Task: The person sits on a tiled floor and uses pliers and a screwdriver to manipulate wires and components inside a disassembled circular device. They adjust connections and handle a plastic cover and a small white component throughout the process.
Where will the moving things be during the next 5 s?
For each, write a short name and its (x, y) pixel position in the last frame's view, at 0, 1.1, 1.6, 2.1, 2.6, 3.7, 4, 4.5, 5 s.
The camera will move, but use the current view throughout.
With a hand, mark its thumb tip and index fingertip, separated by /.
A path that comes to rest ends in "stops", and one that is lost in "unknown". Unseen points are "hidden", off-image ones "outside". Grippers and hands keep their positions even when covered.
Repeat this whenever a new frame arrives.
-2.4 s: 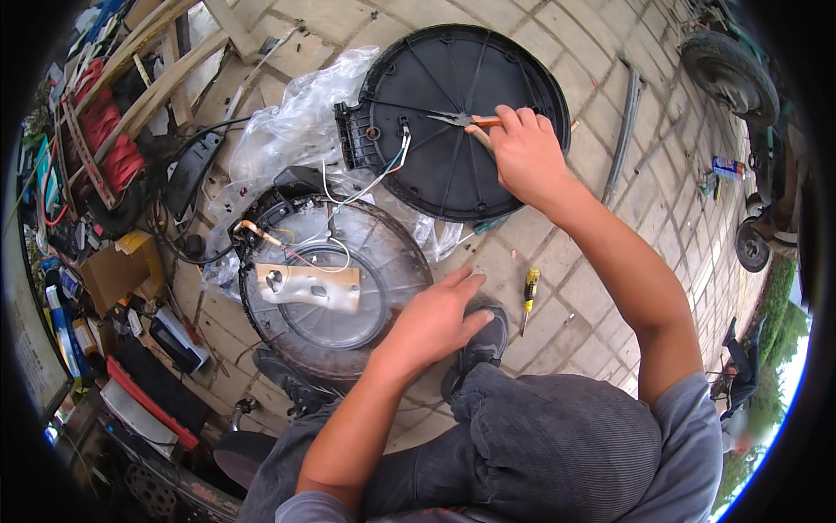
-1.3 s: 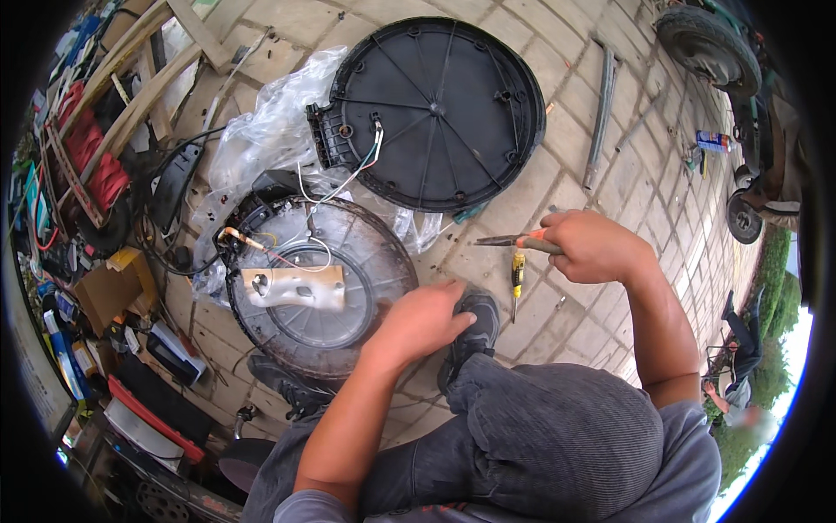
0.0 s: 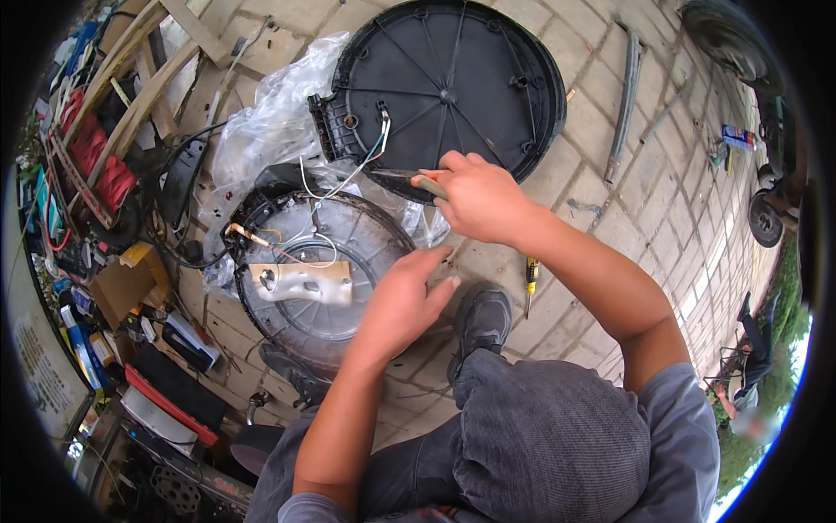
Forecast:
orange-handled needle-nose pliers: (415, 179) (411, 168) (403, 153) (447, 172) (615, 233) (603, 248) stops
round black ribbed lid: (447, 99) (447, 99) (447, 99) (447, 99) (447, 99) (473, 49) (456, 150) (447, 178) (454, 154)
left hand: (453, 284)/(444, 251) (458, 284)/(453, 252) (465, 288)/(457, 255) (445, 252)/(439, 221) (388, 178)/(384, 162) (258, 86)/(278, 89) (230, 125)/(262, 121) (250, 129)/(268, 124) (257, 129)/(273, 124)
right hand: (448, 201)/(431, 182) (440, 188)/(439, 173) (431, 169)/(431, 148) (469, 179)/(464, 167) (612, 259)/(613, 239) (648, 73)/(618, 58) (670, 116)/(640, 121) (646, 128)/(622, 137) (636, 138)/(614, 144)

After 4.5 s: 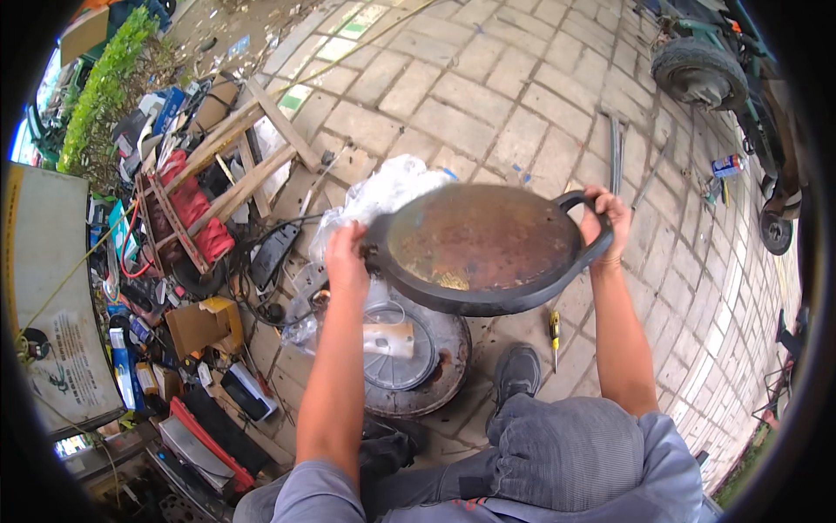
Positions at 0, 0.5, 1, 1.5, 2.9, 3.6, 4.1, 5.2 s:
round black ribbed lid: (481, 248) (485, 234) (486, 242) (474, 198) (484, 205) stops
left hand: (344, 215)/(355, 214) (348, 216)/(358, 214) (365, 217)/(371, 215) (349, 207)/(350, 204) (376, 209)/(435, 179) (237, 19)/(294, 2) (389, 35)/(458, 21) (388, 350)/(394, 342)
right hand: (619, 188)/(603, 201) (615, 198)/(602, 209) (615, 194)/(600, 209) (601, 160)/(575, 171) (474, 265)/(471, 233) outside (531, 110)/(520, 105) (408, 300)/(418, 296)

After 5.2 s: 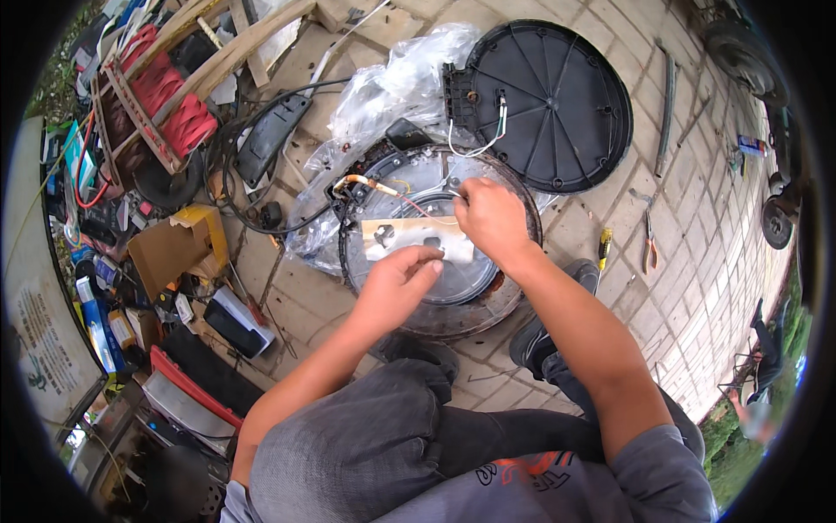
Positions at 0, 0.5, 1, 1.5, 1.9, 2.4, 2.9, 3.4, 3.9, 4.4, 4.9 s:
orange-handled needle-nose pliers: (649, 239) (649, 239) (649, 239) (649, 239) (650, 239) (523, 231) (462, 241) (446, 256) (455, 198) (445, 212) (445, 207)
left hand: (437, 268)/(439, 257) (441, 256)/(440, 243) (442, 263)/(441, 251) (417, 259)/(425, 252) (419, 261)/(424, 256) (424, 264)/(432, 253) (370, 248)/(376, 234) (345, 237)/(352, 223) (349, 239)/(358, 227) (349, 241)/(349, 223) (342, 232)/(342, 212)
right hand: (456, 204)/(466, 200) (439, 256)/(442, 254) (442, 268)/(445, 258) (650, 221)/(665, 217) (645, 249)/(653, 250) (528, 253)/(520, 224) (476, 266)/(469, 241) (463, 265)/(466, 247) (470, 225)/(461, 198) (462, 229)/(453, 212) (460, 217)/(449, 201)

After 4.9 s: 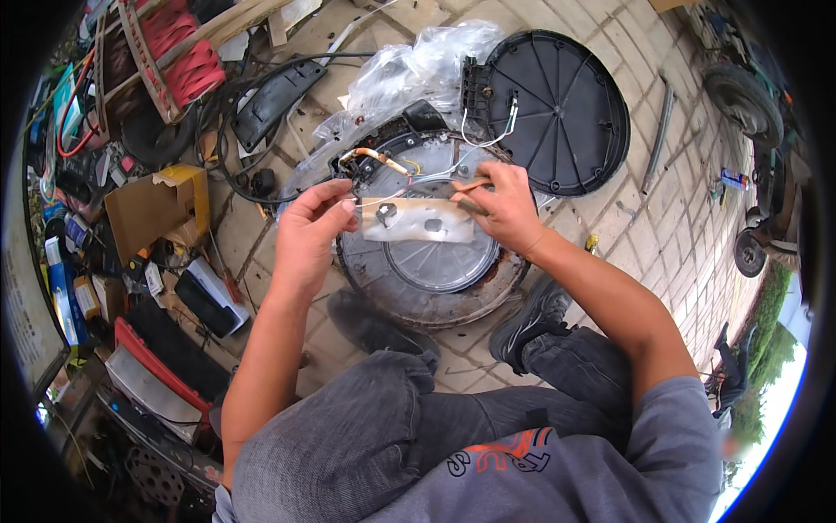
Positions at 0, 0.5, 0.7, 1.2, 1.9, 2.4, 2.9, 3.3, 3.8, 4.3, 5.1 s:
orange-handled needle-nose pliers: (457, 191) (453, 192) (446, 180) (457, 210) (381, 296) (533, 266) (488, 292) stops
white and tan rectangular panel: (417, 220) (417, 220) (417, 220) (417, 220) (363, 230) (423, 227) (428, 232) (429, 228) (422, 205) (418, 202) (443, 220)
left hand: (348, 204)/(349, 184) (352, 203)/(349, 179) (359, 208)/(355, 182) (404, 264)/(395, 242) (345, 252)/(348, 243) (390, 278)/(390, 251) (377, 219)/(393, 189) (380, 217)/(389, 195) (376, 216)/(372, 207) (370, 212)/(364, 207) (423, 185)/(423, 177)
right hand: (462, 206)/(455, 188) (467, 208)/(461, 193) (465, 190)/(470, 181) (460, 232)/(464, 226) (406, 337)/(396, 303) (530, 302)/(525, 271) (493, 305)/(496, 280) (462, 229)/(466, 221) (465, 187)/(471, 181) (458, 185)/(465, 176) (461, 237)/(470, 230)

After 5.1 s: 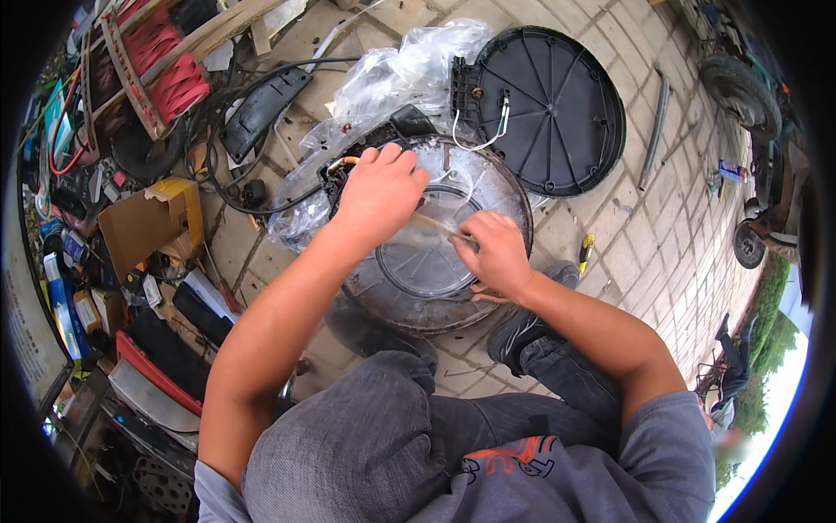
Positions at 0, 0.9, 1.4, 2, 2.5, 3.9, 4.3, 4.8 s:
white and tan rectangular panel: (434, 226) (420, 198) (425, 202) (414, 204) stops
clear plastic bag: (395, 78) (395, 78) (395, 78) (395, 78) (389, 106) (390, 93) (388, 87) (383, 91)
left hand: (412, 192)/(412, 184) (384, 236)/(384, 237) (393, 248)/(392, 256) (310, 214)/(299, 202) (331, 167)/(326, 158) (335, 156)/(330, 146) (307, 135)/(307, 136) (292, 136)/(295, 142)
right hand: (453, 243)/(462, 235) (472, 210)/(477, 194) (480, 213)/(471, 205) (434, 81)/(423, 60) (416, 75)/(418, 67) (366, 31)/(364, 26) (459, 106)/(453, 89) (422, 89)/(420, 80)

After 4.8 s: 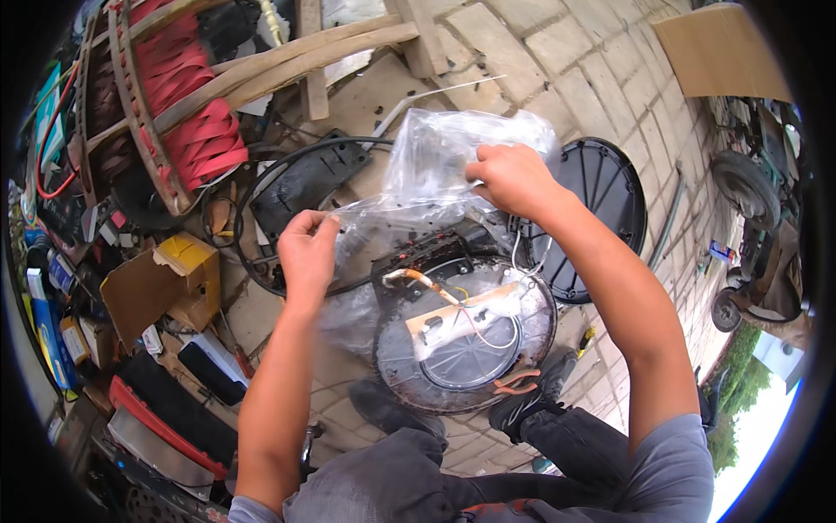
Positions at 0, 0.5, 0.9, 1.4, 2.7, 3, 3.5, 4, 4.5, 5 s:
round metal appliance base: (464, 328) (464, 328) (464, 329) (481, 349) (481, 357) stops
clear plastic bag: (438, 180) (443, 182) (445, 175) (445, 175) (431, 207) (433, 199) stops
green-handled screwdriver: hidden hidden hidden hidden hidden hidden hidden hidden (556, 302) (591, 293)
left hand: (333, 215)/(335, 221) (309, 233)/(308, 218) (374, 295)/(371, 268) (392, 345)/(396, 312) (345, 257)/(328, 231) (408, 314)/(409, 302) (400, 285)/(403, 260) (387, 307)/(389, 285) (381, 317)/(382, 295) (375, 323)/(375, 302)
right hand: (478, 187)/(478, 177) (498, 185)/(496, 189) (483, 211)/(474, 220) (509, 270)/(504, 260) (505, 261)/(507, 260) (537, 247)/(538, 248) (582, 344)/(591, 342) (566, 348)/(577, 344) (557, 317)/(556, 305) (584, 296)/(595, 287)

